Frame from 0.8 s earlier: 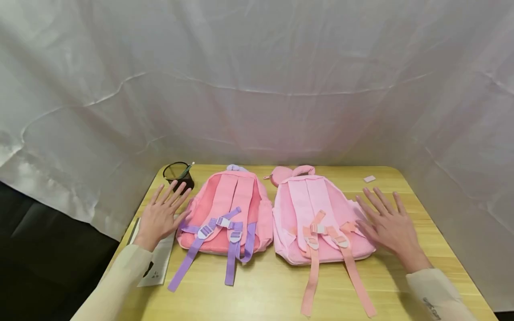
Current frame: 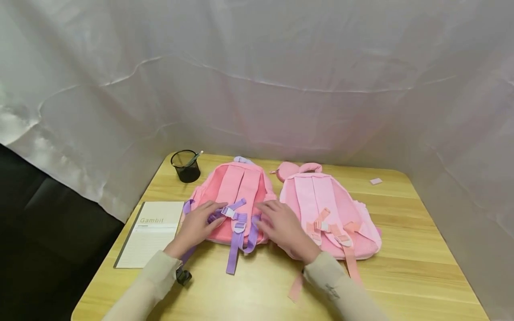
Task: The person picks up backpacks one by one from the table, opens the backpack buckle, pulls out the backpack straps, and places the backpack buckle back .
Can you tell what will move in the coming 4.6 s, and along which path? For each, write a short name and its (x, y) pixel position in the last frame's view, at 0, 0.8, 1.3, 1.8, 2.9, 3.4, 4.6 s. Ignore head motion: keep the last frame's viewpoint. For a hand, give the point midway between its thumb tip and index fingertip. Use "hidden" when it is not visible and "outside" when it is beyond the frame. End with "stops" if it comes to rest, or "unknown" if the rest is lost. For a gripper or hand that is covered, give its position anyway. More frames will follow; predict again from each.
right hand: (256, 213) (233, 215) (234, 217) (236, 218) stops

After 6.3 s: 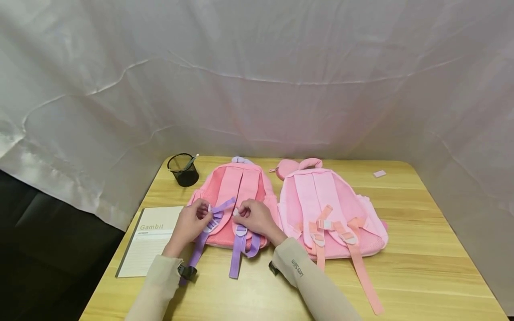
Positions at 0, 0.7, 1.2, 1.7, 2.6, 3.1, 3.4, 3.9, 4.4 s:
left hand: (213, 211) (207, 213) (205, 212) (204, 202) (225, 212) (227, 207) (223, 193) stops

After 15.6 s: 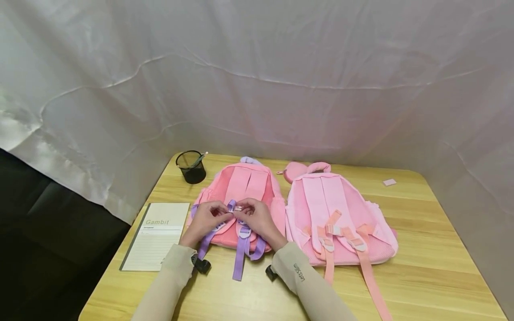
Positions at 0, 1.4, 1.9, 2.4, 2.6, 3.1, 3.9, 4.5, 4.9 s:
right hand: (237, 209) (241, 202) (243, 200) (247, 197) (249, 197) (257, 196) (261, 202) stops

